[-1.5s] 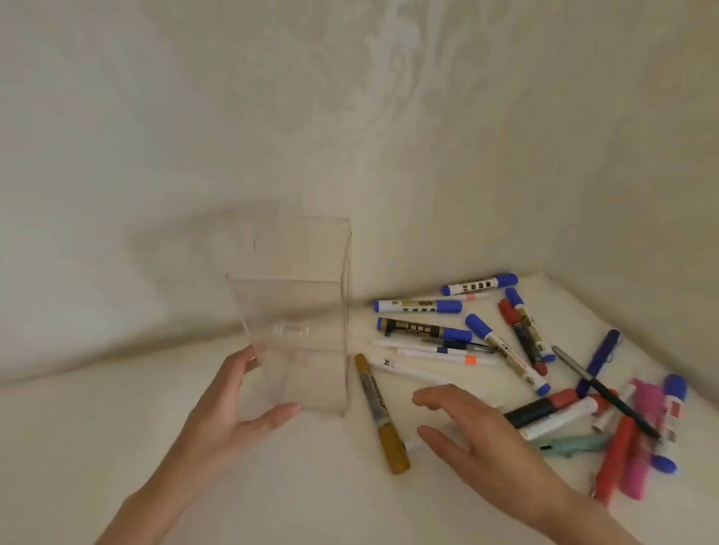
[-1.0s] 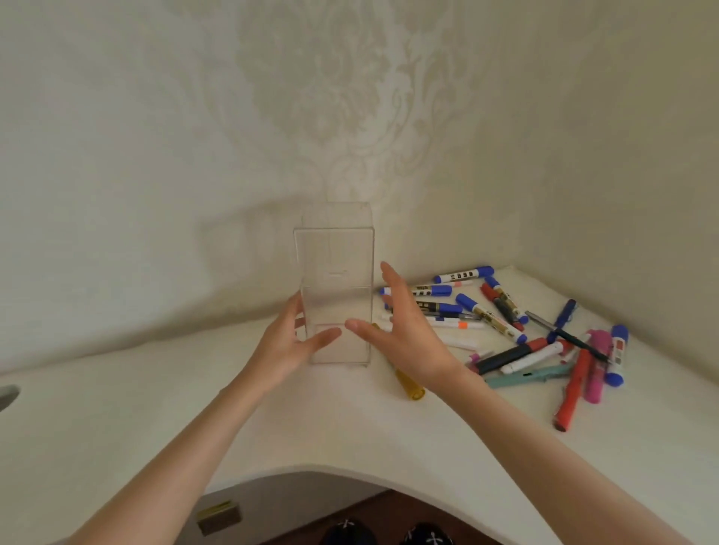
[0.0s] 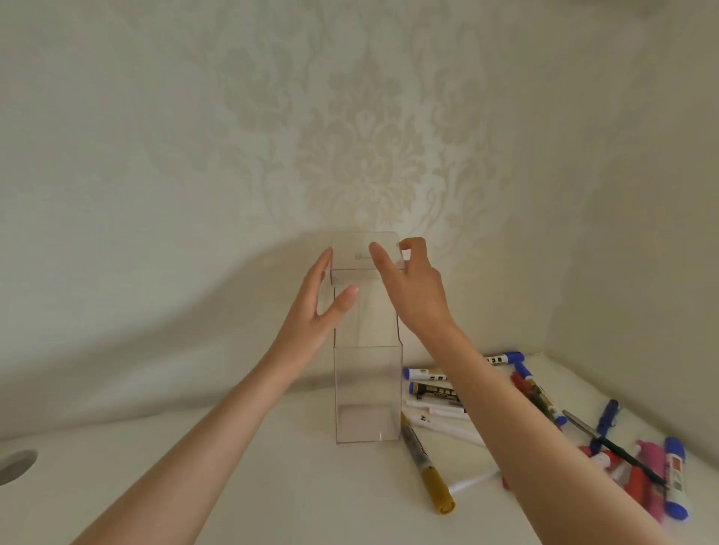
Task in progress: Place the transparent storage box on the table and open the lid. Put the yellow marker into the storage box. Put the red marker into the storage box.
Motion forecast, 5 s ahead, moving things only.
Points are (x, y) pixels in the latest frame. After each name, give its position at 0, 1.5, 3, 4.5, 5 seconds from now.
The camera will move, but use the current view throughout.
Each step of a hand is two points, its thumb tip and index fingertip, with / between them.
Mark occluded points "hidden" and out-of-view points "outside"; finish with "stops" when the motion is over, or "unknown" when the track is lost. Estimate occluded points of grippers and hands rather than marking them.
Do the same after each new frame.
transparent storage box with hinged lid: (367, 343) (363, 376) stops
yellow marker: (426, 463) (426, 463) (354, 329) (356, 413) (356, 413)
thick black marker with red cap: (553, 462) (553, 462) (553, 462) (565, 443) (425, 320)
slim red marker: (637, 483) (637, 483) (637, 483) (642, 544) (519, 366)
left hand: (359, 288)/(333, 245) (356, 426)/(332, 365) (365, 330)/(355, 312) (553, 448)/(546, 443) (432, 326)/(423, 298)
right hand: (373, 241)/(394, 241) (454, 433)/(447, 424) (414, 309)/(420, 286) (618, 510)/(640, 486) (520, 360)/(519, 330)

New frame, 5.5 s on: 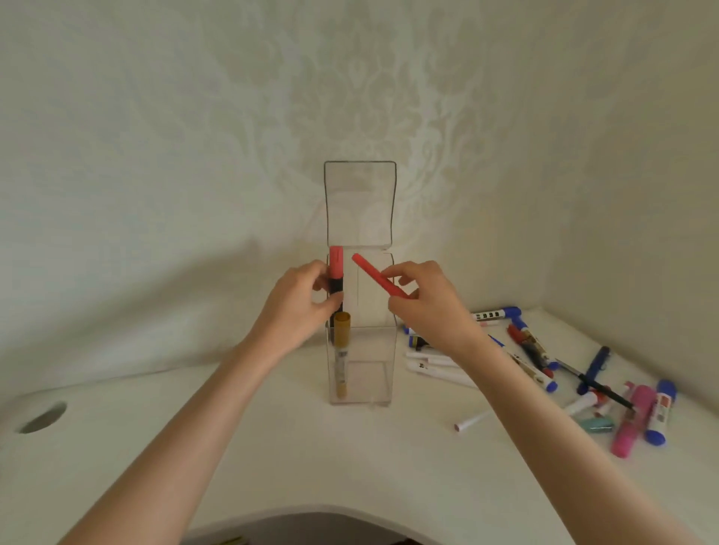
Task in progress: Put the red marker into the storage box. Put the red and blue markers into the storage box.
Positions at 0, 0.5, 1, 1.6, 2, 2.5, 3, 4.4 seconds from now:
thick black marker with red cap: (336, 283) (335, 348) (339, 356) stops
slim red marker: (382, 279) (345, 306) (353, 325) (362, 347) stops
white marker with red cap: (582, 403) (582, 403) (582, 403) (582, 403) (602, 396) (575, 387) (393, 245) (352, 331)
white marker with blue cap: (661, 411) (661, 411) (661, 411) (661, 411) (647, 400) (655, 386) (465, 267) (376, 328)
left hand: (341, 293)/(337, 283) (339, 317)/(336, 301) (373, 315)/(370, 298) (566, 403)/(558, 392) (584, 397)/(570, 387) (565, 388)/(560, 384) (404, 255)/(393, 240) (374, 324)/(368, 309)
right hand: (388, 295)/(379, 269) (342, 303)/(340, 286) (423, 296)/(398, 280) (658, 408)/(667, 433) (626, 391)/(652, 404) (647, 381)/(649, 386) (459, 275)/(465, 253) (382, 310)/(369, 313)

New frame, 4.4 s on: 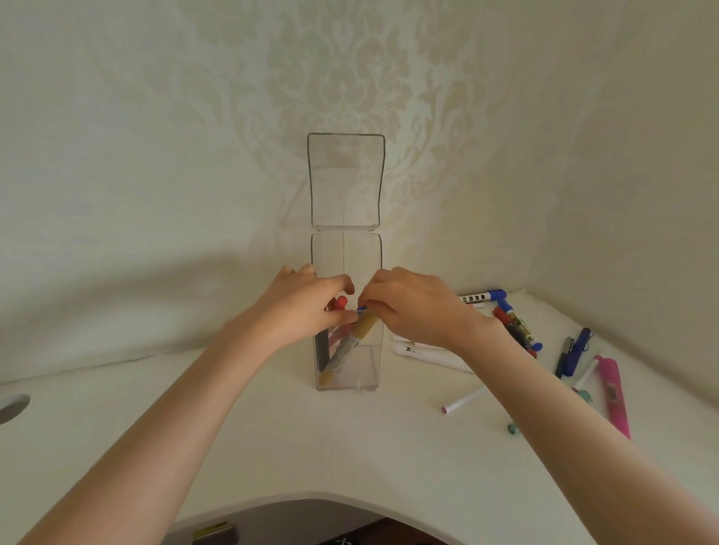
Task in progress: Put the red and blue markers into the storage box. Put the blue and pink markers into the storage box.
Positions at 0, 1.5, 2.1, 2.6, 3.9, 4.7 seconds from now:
white marker with red cap: (338, 315) hidden (353, 318) stops
white marker with blue cap: (505, 336) (505, 336) (505, 336) (511, 344) (340, 278) (325, 305)
pink marker: (615, 397) (615, 397) (612, 399) (617, 383) (367, 300) (370, 334)
left hand: (362, 308)/(355, 292) (394, 321)/(392, 299) (539, 350)/(523, 337) (515, 346)/(501, 340) (347, 273)/(329, 262) (330, 275)/(347, 255)
right hand: (369, 293)/(356, 297) (453, 309)/(440, 295) (594, 374)/(617, 394) (610, 358)/(610, 360) (361, 277)/(359, 261) (432, 283)/(416, 285)

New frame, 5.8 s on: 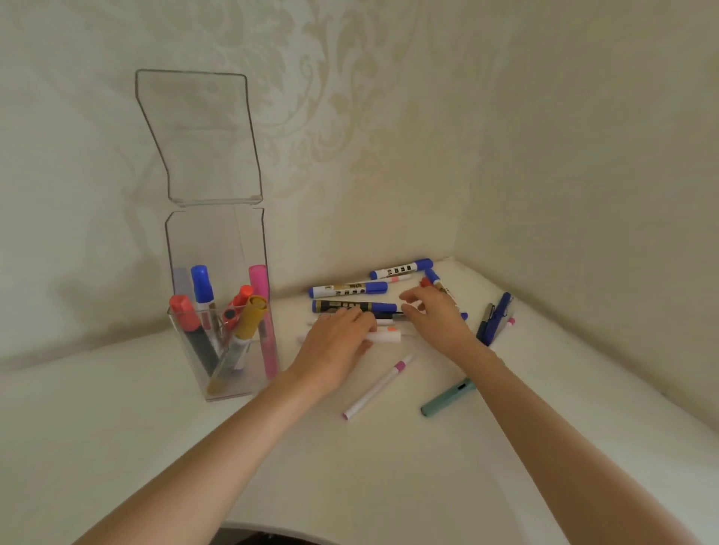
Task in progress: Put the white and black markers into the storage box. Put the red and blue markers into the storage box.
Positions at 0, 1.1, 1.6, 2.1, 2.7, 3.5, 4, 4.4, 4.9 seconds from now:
all-white marker: (357, 336) (245, 215) (197, 260) (201, 288) (207, 319) stops
black marker with blue cap: (354, 307) (346, 211) (260, 215) (242, 220) (241, 290) stops
black marker with red cap and red end: (427, 284) (427, 284) (427, 284) (427, 284) (427, 284) (427, 284) (432, 315) (415, 270) (193, 231)
white marker with blue cap: (444, 291) (444, 291) (444, 291) (444, 291) (444, 291) (444, 291) (450, 284) (438, 273) (295, 234)
left hand: (373, 331)/(377, 323) (245, 191)/(242, 178) (204, 239)/(189, 172) (202, 278)/(206, 283) (179, 280)/(194, 276) (415, 283)/(411, 287) (438, 292)/(425, 293) (427, 251)/(415, 242) (197, 205)/(181, 143)
right hand: (405, 302)/(400, 294) (376, 183)/(381, 141) (272, 191)/(273, 145) (249, 196)/(249, 154) (216, 265)/(227, 269) (447, 281)/(455, 288) (463, 296)/(466, 303) (428, 289)/(455, 220) (295, 237)/(319, 162)

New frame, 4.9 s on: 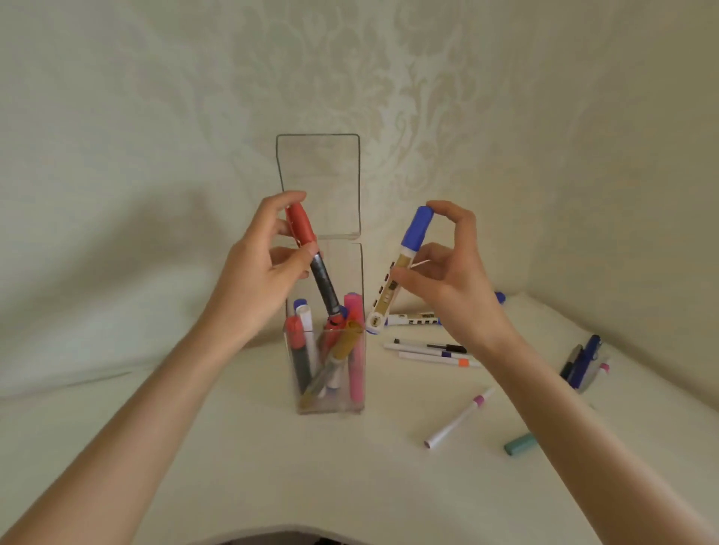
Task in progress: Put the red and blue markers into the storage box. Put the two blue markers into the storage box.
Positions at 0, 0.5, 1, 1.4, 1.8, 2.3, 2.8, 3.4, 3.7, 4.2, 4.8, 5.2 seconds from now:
black marker with red cap and red end: (316, 263) (320, 290) hidden hidden hidden (319, 318) (319, 318) (319, 318) (319, 318) hidden hidden hidden
white marker with blue cap: (400, 269) (376, 260) (354, 250) (321, 281) (314, 304) (312, 307) (312, 307) (312, 307) (312, 307) hidden hidden hidden
white marker with blue cap: (413, 319) (413, 319) (413, 319) (413, 319) (413, 319) (413, 319) (413, 319) (434, 313) (460, 285) (352, 239) (303, 281) (299, 293)
white marker with blue cap: (472, 301) (472, 301) (472, 301) (472, 301) (472, 301) (472, 301) (472, 301) (480, 305) (493, 279) (406, 233) (357, 260) (318, 278)
left hand: (318, 242)/(312, 192) (327, 284)/(338, 247) (310, 301)/(316, 282) (298, 300)/(288, 273) (296, 300)/(287, 274) (365, 348)/(373, 335) (428, 311)/(435, 298) (431, 313)/(432, 305) (454, 293)/(460, 258) (352, 231)/(334, 170) (303, 288)/(301, 265) (299, 299)/(301, 289)
right hand: (395, 271)/(421, 207) (369, 263)/(399, 199) (350, 253)/(378, 202) (316, 260)/(327, 247) (330, 296)/(306, 294) (475, 297)/(443, 295) (501, 324)/(482, 310) (499, 306)/(499, 300) (495, 281)/(498, 279) (428, 235)/(418, 219) (361, 249)/(377, 226) (325, 253)/(319, 235)

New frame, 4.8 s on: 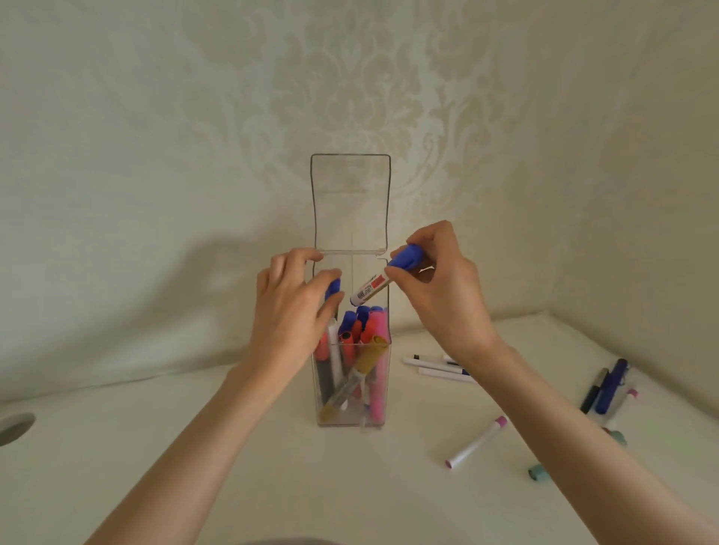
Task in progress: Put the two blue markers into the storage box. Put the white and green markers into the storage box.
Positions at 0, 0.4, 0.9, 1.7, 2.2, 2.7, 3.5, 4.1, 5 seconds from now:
white marker with blue cap: (331, 294) (327, 306) (322, 320) hidden hidden hidden hidden hidden hidden
white marker with blue cap: (386, 276) (346, 292) (345, 313) (341, 316) (341, 316) (341, 316) hidden hidden hidden
thin white pen with magenta band: (477, 442) (477, 442) (477, 442) (477, 442) (486, 405) (362, 285) (353, 293) (348, 286) hidden
teal green pen: (541, 472) (541, 472) (541, 472) (541, 472) (613, 427) (470, 299) (456, 293) (444, 284) (425, 288)
left hand: (330, 301)/(328, 279) (328, 312)/(328, 302) (343, 356)/(320, 305) (485, 417)/(471, 399) (495, 396)/(491, 403) (359, 266)/(358, 265) (346, 272)/(329, 239) (347, 270)/(338, 237) (368, 351)/(383, 328)
right hand: (390, 265)/(408, 244) (354, 268)/(348, 251) (345, 292)/(346, 285) (571, 422)/(554, 408) (582, 444)/(575, 438) (475, 299)/(480, 302) (457, 286)/(464, 288) (447, 277)/(453, 278) (440, 276)/(440, 281)

